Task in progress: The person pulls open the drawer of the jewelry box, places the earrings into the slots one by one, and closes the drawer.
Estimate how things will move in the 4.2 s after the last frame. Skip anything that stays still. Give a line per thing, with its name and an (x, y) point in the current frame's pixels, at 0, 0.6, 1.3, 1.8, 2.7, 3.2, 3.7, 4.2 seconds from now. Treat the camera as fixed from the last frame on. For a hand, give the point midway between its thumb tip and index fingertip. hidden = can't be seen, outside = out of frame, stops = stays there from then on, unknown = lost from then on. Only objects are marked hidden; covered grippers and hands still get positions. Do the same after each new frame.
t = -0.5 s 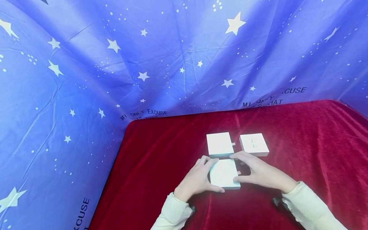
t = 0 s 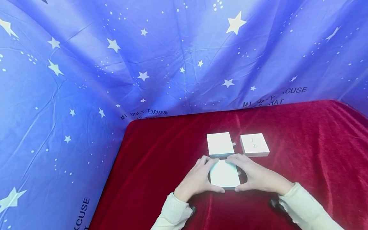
white jewelry box with drawer: (224, 174) (225, 174) (223, 174) (214, 168) (190, 154) (187, 152) stops
left hand: (228, 177) (228, 177) (227, 176) (217, 171) (192, 155) (188, 153) stops
right hand: (235, 176) (235, 176) (234, 176) (225, 171) (200, 156) (196, 155) stops

